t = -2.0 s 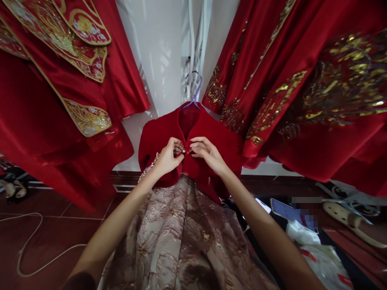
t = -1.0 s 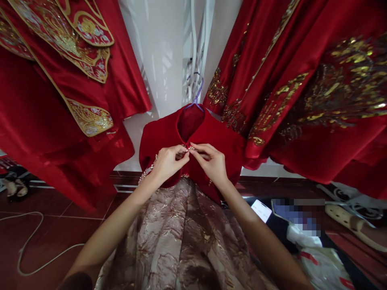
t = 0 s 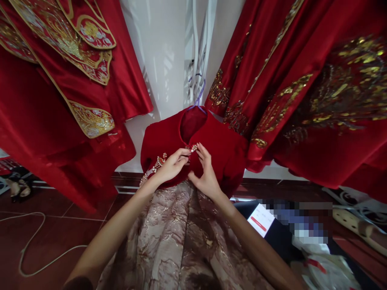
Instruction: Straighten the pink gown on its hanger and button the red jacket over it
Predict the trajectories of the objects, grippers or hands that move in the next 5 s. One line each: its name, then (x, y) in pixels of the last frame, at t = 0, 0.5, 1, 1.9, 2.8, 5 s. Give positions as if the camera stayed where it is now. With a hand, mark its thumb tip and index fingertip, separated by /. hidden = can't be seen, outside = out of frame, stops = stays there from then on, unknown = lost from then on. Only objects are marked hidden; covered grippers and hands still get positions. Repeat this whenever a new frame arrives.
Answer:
red jacket with floral clasps: (197, 148) (198, 154) (197, 155) (194, 155) (195, 159) (195, 161)
left hand: (188, 159)/(193, 154) (189, 156)/(193, 153) (165, 165)/(161, 159) (166, 162)/(166, 159) (167, 185)/(167, 180) (163, 183)/(160, 180)
right hand: (190, 171)/(198, 146) (210, 170)/(211, 165) (173, 171)/(171, 161) (170, 159)/(166, 154) (184, 189)/(186, 186) (241, 206)/(263, 205)

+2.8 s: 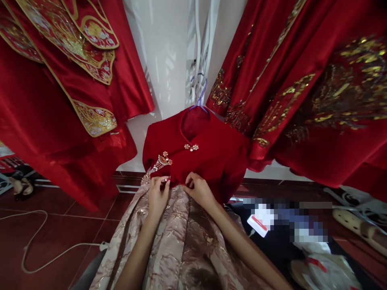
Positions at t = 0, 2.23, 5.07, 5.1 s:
right hand: (185, 187)/(187, 184) (241, 205)/(264, 204) unknown

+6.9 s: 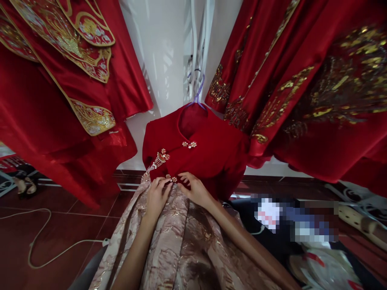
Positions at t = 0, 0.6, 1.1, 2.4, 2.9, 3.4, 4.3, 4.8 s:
red jacket with floral clasps: (195, 156) (195, 156) (195, 156) (200, 155) (201, 157) (198, 160) (192, 130) (190, 136)
left hand: (171, 186)/(172, 180) (173, 183)/(171, 181) (178, 185)/(176, 183) (194, 149)/(193, 146) (194, 148)/(194, 149) (182, 141)/(184, 138) (153, 127)/(151, 120) (151, 134)/(150, 138)
right hand: (180, 186)/(179, 177) (178, 186)/(177, 176) (180, 190)/(179, 179) (195, 192)/(202, 193) (206, 206)/(202, 194) (188, 125)/(197, 116) (217, 133)/(234, 134) (224, 134)/(235, 130)

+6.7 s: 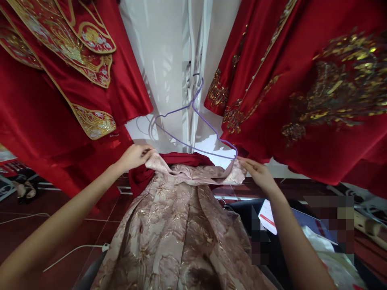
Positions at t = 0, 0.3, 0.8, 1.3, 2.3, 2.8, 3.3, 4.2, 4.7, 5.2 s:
red jacket with floral clasps: (175, 160) (175, 160) (175, 160) (175, 160) (175, 160) (175, 160) (144, 172) (168, 146) (166, 139) (184, 138)
left hand: (153, 153)/(155, 153) (188, 154)/(188, 157) (193, 163)/(190, 165) (206, 160)/(204, 163) (150, 140)/(150, 142) (167, 126)/(168, 128) (149, 164)/(146, 161) (181, 108)/(177, 112) (173, 124)/(171, 125) (173, 125)/(171, 127)
right hand: (241, 162)/(236, 157) (236, 165)/(232, 159) (252, 156)/(249, 147) (231, 130)/(227, 126) (231, 120)/(230, 122) (230, 121)/(230, 123) (230, 121)/(230, 123) (224, 126)/(224, 129) unknown

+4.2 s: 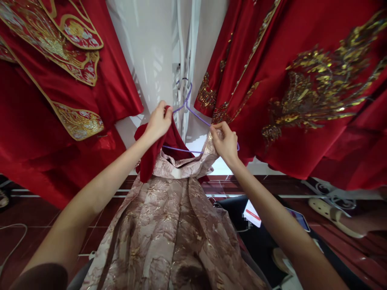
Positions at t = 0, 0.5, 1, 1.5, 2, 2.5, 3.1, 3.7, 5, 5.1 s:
red jacket with floral clasps: (158, 147) (155, 140) (171, 139) (184, 141) (181, 140) (181, 137) (185, 147) (183, 147) (186, 157) (185, 159)
pink brocade gown: (172, 223) (173, 233) stops
left hand: (170, 109)/(167, 113) (163, 125)/(161, 126) (163, 126)/(161, 128) (166, 129)/(163, 131) (166, 130)/(165, 132) (166, 135)/(166, 134) (179, 155)/(175, 149) (178, 159)/(181, 156) (177, 161)/(183, 165) (182, 169)/(184, 178)

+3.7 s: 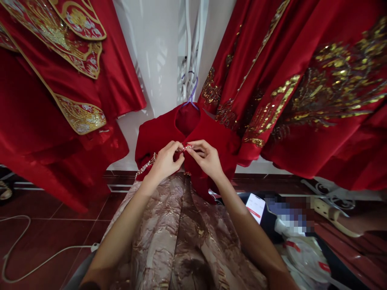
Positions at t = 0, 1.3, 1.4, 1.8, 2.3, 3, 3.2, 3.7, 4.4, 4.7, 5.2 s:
red jacket with floral clasps: (190, 143) (192, 153) stops
left hand: (182, 155)/(185, 153) (181, 157)/(187, 162) (186, 165)/(188, 174) (165, 161)/(163, 161) (173, 168)/(170, 166) (160, 159)/(157, 154) (161, 158)/(159, 153) (159, 157)/(159, 154) (157, 157)/(156, 154) (153, 176)/(147, 169) (152, 168)/(148, 168)
right hand: (189, 151)/(189, 145) (195, 169)/(198, 161) (195, 170)/(197, 161) (189, 172)/(185, 168) (179, 176)/(181, 166) (166, 157)/(171, 151) (165, 155)/(168, 151) (164, 154)/(167, 150) (165, 156)/(166, 151) (174, 172)/(174, 169) (175, 180)/(179, 178)

